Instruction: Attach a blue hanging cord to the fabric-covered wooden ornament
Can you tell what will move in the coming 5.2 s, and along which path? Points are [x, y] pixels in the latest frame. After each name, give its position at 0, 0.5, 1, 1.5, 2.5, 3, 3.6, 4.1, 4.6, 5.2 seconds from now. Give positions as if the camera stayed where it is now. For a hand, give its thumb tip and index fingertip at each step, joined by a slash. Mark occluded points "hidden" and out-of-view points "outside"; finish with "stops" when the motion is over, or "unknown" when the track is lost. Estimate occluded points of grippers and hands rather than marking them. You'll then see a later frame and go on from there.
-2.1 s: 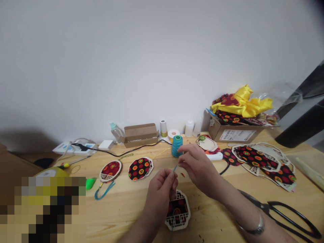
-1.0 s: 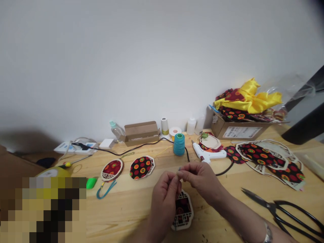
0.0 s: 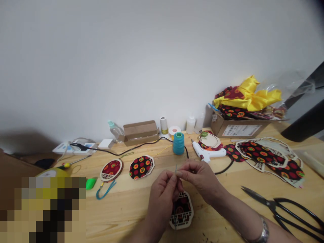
blue cord: [176, 171] [178, 170] [177, 176] [179, 176] [191, 172] [189, 165] [188, 194] [179, 195] outside outside
left hand: [178, 173]/[179, 185] [179, 173]/[178, 186] [179, 173]/[179, 184] [182, 176]/[183, 188] [181, 177]/[186, 183] [167, 169]/[173, 167] [188, 198]/[205, 215] [184, 196]/[190, 201] [182, 194]/[185, 203] [191, 203]/[193, 228]
right hand: [176, 172]/[180, 177] [176, 172]/[179, 175] [177, 176]/[172, 174] [179, 175]/[180, 178] [202, 155]/[209, 161] [221, 149]/[230, 157] [191, 193]/[195, 204] unknown

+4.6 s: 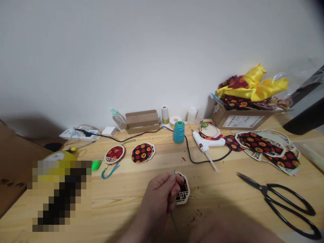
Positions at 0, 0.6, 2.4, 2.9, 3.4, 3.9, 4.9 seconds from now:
blue cord: [172, 213] [175, 226] [177, 225] [173, 222] [175, 225] [174, 223] [177, 219]
large black scissors: [271, 194] [271, 194] [261, 205] [215, 210] [204, 202] [206, 204] [267, 195]
left hand: [180, 174]/[182, 182] [188, 182]/[188, 201] [182, 179]/[186, 185] [179, 179]/[183, 184] [185, 184]/[189, 189] [181, 181]/[184, 184] [175, 174]/[180, 178]
right hand: outside [181, 183]/[181, 183] [261, 213]/[255, 195] [217, 231]/[220, 229] [197, 220]/[203, 218] [204, 219]/[203, 229] [270, 195]/[276, 202]

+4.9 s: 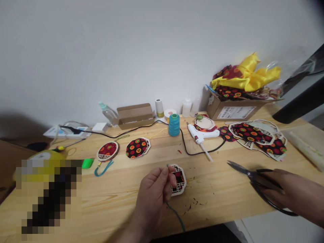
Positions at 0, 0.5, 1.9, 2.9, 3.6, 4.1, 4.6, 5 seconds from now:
blue cord: [173, 210] [175, 210] [175, 209] [172, 205] [177, 199] [178, 199] [180, 204] [178, 200]
left hand: [170, 167]/[176, 170] [164, 166]/[184, 176] [181, 174]/[184, 181] [177, 171]/[182, 174] [174, 167]/[180, 168] [175, 168]/[179, 167] [183, 173]/[188, 172] [178, 170]/[186, 182]
right hand: [260, 180]/[265, 186] [180, 179]/[174, 165] [187, 157]/[183, 161] [188, 164]/[189, 171] [184, 184]/[183, 193] [188, 176]/[184, 181] [179, 170]/[179, 175] [180, 165]/[185, 173]

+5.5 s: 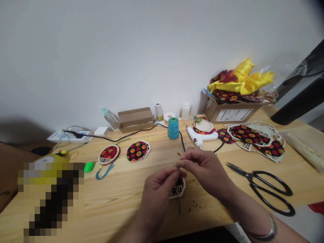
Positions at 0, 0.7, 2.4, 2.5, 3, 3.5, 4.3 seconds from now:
blue cord: [179, 199] [163, 163] [154, 181] [145, 179] [169, 160] [181, 163] [174, 160]
left hand: [180, 173]/[184, 171] [164, 162]/[167, 158] [141, 183]/[133, 195] [141, 174]/[136, 189] [171, 167]/[175, 178] [179, 173]/[184, 181] [166, 169]/[168, 170]
right hand: [180, 159]/[180, 166] [168, 168]/[163, 174] [166, 82]/[161, 83] [164, 113]/[154, 113] [176, 161]/[171, 157] [177, 169]/[181, 174] [182, 154]/[188, 159]

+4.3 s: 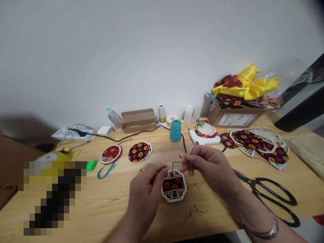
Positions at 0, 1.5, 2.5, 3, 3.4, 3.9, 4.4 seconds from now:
blue cord: [177, 163] [171, 206] [170, 206] [172, 207] [171, 208] [167, 208] [169, 208]
large black scissors: [260, 188] [260, 188] [260, 188] [259, 189] [244, 193] [210, 203] [201, 199]
left hand: [169, 172]/[171, 172] [174, 173]/[177, 177] [171, 173]/[175, 177] [171, 174]/[175, 177] [173, 173]/[178, 177] [172, 176]/[178, 180] [176, 181]/[182, 188]
right hand: [186, 157]/[192, 162] outside [224, 192]/[219, 191] [265, 196]/[256, 183] unknown

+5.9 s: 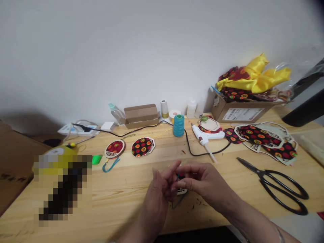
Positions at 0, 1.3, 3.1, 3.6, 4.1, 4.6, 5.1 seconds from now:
blue cord: [176, 200] [174, 198] [163, 201] [171, 197] [174, 197] [175, 162] [171, 194]
left hand: [156, 165]/[180, 161] [176, 173]/[179, 175] [165, 164]/[167, 170] [176, 166]/[179, 167] [177, 164]/[180, 162] [178, 165]/[179, 175] [174, 163]/[178, 167]
right hand: [178, 184]/[173, 179] [187, 162]/[187, 166] unknown

